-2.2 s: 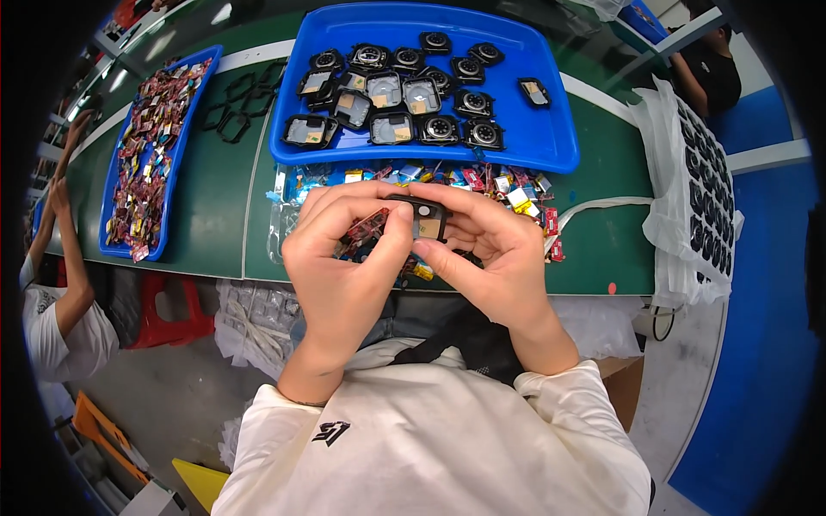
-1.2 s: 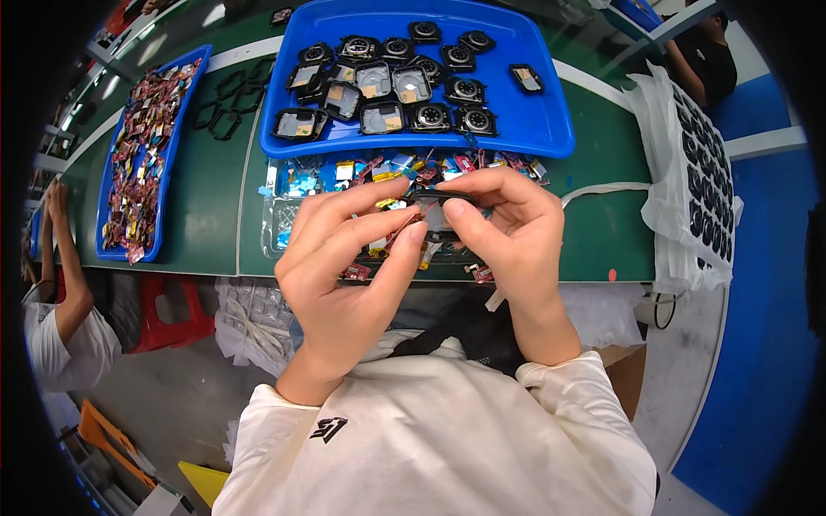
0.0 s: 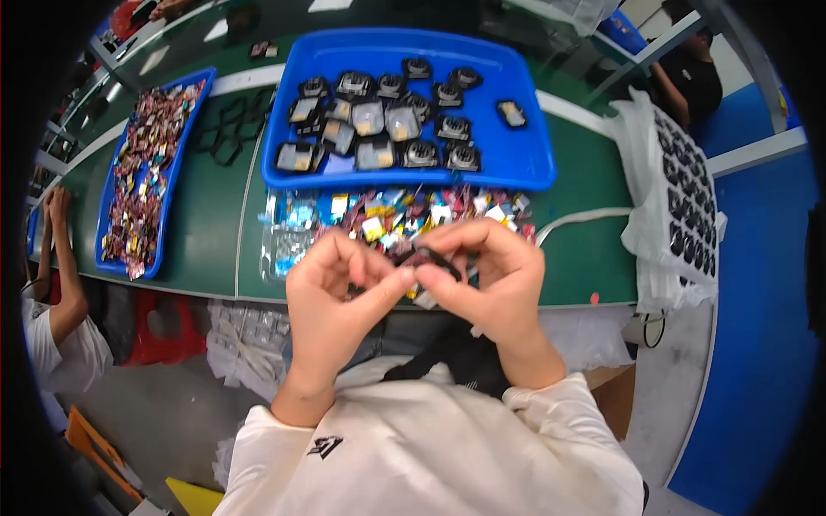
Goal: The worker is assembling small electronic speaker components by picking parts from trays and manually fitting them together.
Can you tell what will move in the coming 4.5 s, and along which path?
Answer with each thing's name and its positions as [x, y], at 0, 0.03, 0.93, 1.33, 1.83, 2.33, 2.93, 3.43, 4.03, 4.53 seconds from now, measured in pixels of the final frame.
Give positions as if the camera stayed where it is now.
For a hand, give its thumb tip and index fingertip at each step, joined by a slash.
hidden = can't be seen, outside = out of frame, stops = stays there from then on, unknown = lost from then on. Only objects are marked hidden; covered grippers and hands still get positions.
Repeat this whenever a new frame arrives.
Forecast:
black watch case: [431, 263] [431, 265] [584, 95] [579, 93] [554, 83] [554, 83] [554, 83] [554, 83] [554, 83] hidden
red circuit board with battery and speaker: [410, 259] [409, 260] [580, 97] [575, 95] [555, 87] [555, 87] [555, 87] [555, 87] [555, 87] hidden
red circuit board with battery and speaker: hidden hidden hidden [325, 243] [349, 234] [394, 252] [408, 261] [384, 267] [351, 299] [350, 298]
left hand: [409, 268]/[367, 268] [410, 271]/[363, 276] [280, 229]/[277, 218] [299, 240]/[295, 228] [336, 242]/[328, 228] [378, 265]/[366, 233] [385, 274]/[380, 256] [380, 276]/[381, 252] [385, 306]/[379, 297] [380, 300]/[378, 297]
right hand: [424, 276]/[434, 244] [424, 277]/[433, 246] [583, 90]/[592, 101] [535, 99]/[528, 105] [399, 253]/[384, 209] [400, 261]/[396, 237] [419, 250]/[422, 231] [386, 294]/[400, 268] [410, 284]/[406, 272] [409, 288]/[413, 277]

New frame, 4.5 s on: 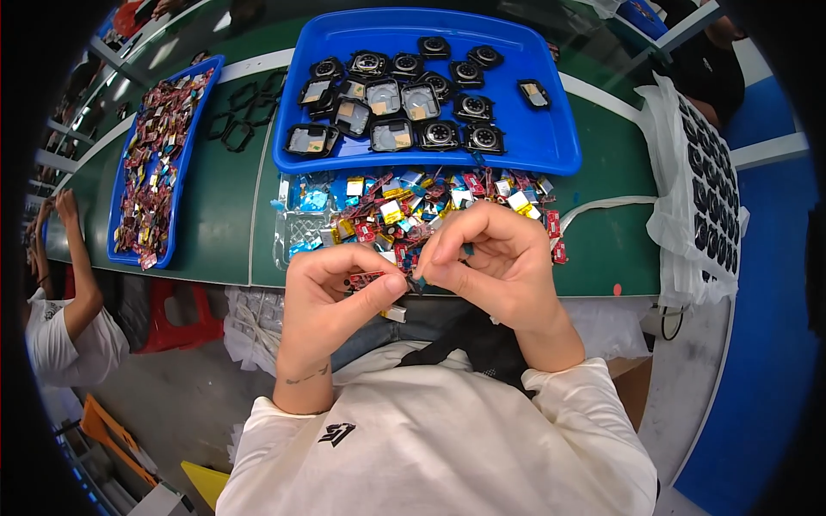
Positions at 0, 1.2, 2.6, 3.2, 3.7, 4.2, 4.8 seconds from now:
black watch case: [533, 94] [533, 94] [447, 214] [446, 225] [443, 224] [456, 228] [445, 230]
red circuit board with battery and speaker: [368, 280] [353, 268] [376, 238] [380, 236] [396, 251] [424, 238] [438, 237]
left hand: [400, 283]/[397, 279] [380, 271]/[378, 265] [418, 229]/[418, 223] [421, 223]/[424, 215] [434, 234]/[432, 223] [425, 246]/[418, 231] [425, 249]/[421, 237]
right hand: [431, 270]/[435, 260] [559, 187]/[555, 153] [450, 217]/[449, 168] [443, 230]/[446, 191] [453, 224]/[460, 206] [458, 224]/[479, 191] [454, 231]/[459, 221]

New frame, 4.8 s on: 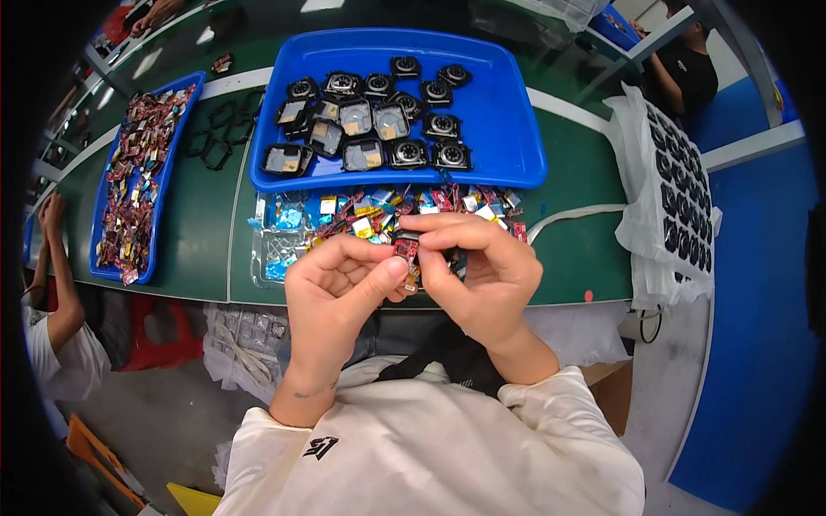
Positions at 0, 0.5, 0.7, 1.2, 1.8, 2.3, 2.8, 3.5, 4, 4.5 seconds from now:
black watch case: [413, 245] [469, 194] [553, 39] [539, 62] [539, 62] [539, 62] [539, 62] hidden hidden hidden
red circuit board with battery and speaker: [407, 253] [464, 202] [552, 45] [548, 66] [548, 66] [548, 66] [548, 66] hidden hidden hidden
red circuit board with battery and speaker: hidden hidden hidden hidden hidden hidden [312, 243] [381, 278] [385, 281] [395, 320]
left hand: [395, 264]/[391, 253] [383, 273]/[358, 263] [381, 279]/[364, 272] [361, 276]/[350, 270] [408, 266]/[401, 229] [301, 243]/[299, 228] [295, 243]/[289, 230] [379, 287]/[369, 274] [382, 291]/[365, 289] [407, 327]/[385, 321]
right hand: [422, 246]/[426, 237] [486, 185]/[494, 170] [558, 49]/[561, 44] [579, 59]/[575, 60] [610, 248]/[425, 128] [452, 239]/[435, 213] [407, 278]/[400, 269] [396, 284]/[395, 266] [404, 285]/[411, 241] [409, 305]/[407, 292]

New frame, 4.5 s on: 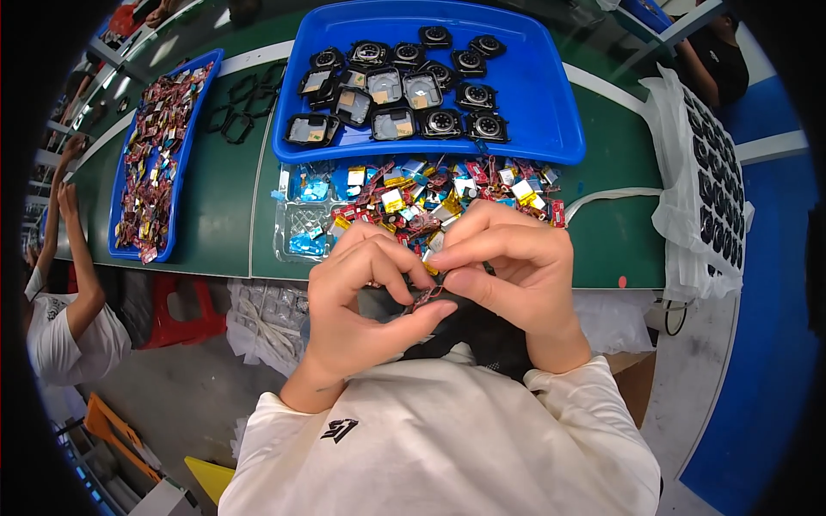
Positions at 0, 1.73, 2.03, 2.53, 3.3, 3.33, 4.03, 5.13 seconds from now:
black watch case: [421, 90] [421, 90] [421, 90] [421, 90] [420, 93] [420, 92] outside outside
red circuit board with battery and speaker: [427, 294] [309, 292] [291, 305] [260, 348] [285, 53] [295, 34] outside outside
left hand: [440, 302]/[417, 295] [341, 300]/[340, 295] [327, 316]/[326, 308] [296, 355]/[301, 344] [338, 58]/[335, 64] [353, 31]/[349, 38] outside outside
right hand: [444, 279]/[442, 264] [434, 307]/[421, 300] [437, 285]/[432, 277] [426, 371]/[424, 370] [437, 97]/[457, 92] [436, 98]/[455, 94] outside outside

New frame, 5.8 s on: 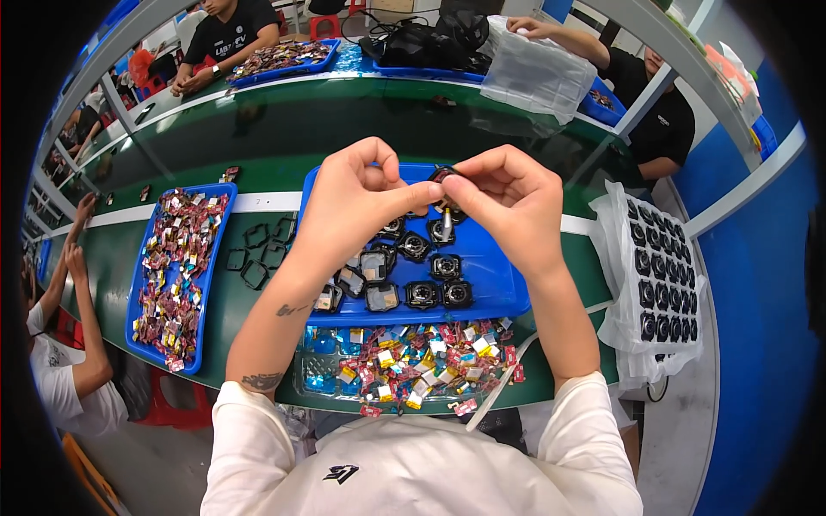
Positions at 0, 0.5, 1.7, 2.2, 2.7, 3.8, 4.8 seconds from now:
black watch case: [448, 178] [516, 167] hidden hidden hidden hidden hidden
red circuit board with battery and speaker: hidden hidden [383, 308] [445, 221] [438, 220] [411, 203] [249, 142]
left hand: [431, 179]/[393, 175] [356, 104]/[359, 120] [430, 183]/[424, 192] [426, 223]/[426, 215] [424, 214]/[417, 203] [440, 216]/[435, 213] [244, 116]/[258, 112]
right hand: [452, 179]/[457, 171] [514, 164]/[518, 167] [390, 305]/[385, 296] [447, 225]/[454, 199] [446, 218]/[445, 207] [471, 186]/[458, 216] [384, 264]/[381, 250]

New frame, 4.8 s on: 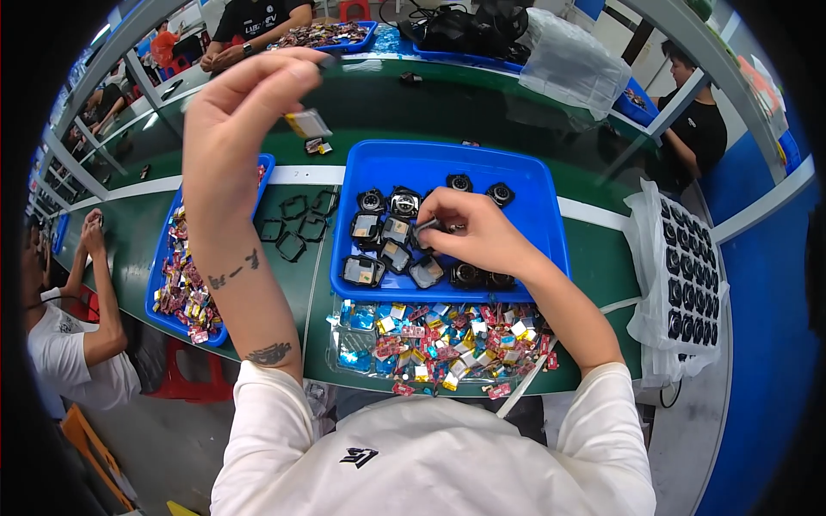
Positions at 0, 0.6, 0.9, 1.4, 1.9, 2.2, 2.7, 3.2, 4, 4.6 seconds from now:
black watch case: [427, 232] [473, 184] [472, 184] [495, 162] [504, 163] [508, 153] [582, 174] [560, 170] stops
red circuit board with battery and speaker: [303, 103] [417, 177] [416, 174] [477, 159] [491, 163] [509, 161] [581, 177] [578, 176] [565, 168] [565, 168]
left hand: [302, 76]/[314, 74] [456, 177]/[449, 180] [455, 173]/[448, 172] [468, 169]/[457, 165] [485, 169]/[479, 165] [496, 174]/[471, 172] [492, 147]/[465, 153] [482, 120]/[471, 146] [496, 203]/[491, 195] [497, 201]/[486, 187]
right hand: [426, 242]/[423, 227] [467, 194]/[460, 170] [467, 192]/[460, 169] [509, 158]/[507, 147] [503, 167]/[511, 152] [519, 159]/[524, 145] [582, 162]/[581, 169] [449, 295]/[447, 283] [522, 212]/[519, 201] [519, 214]/[511, 197]

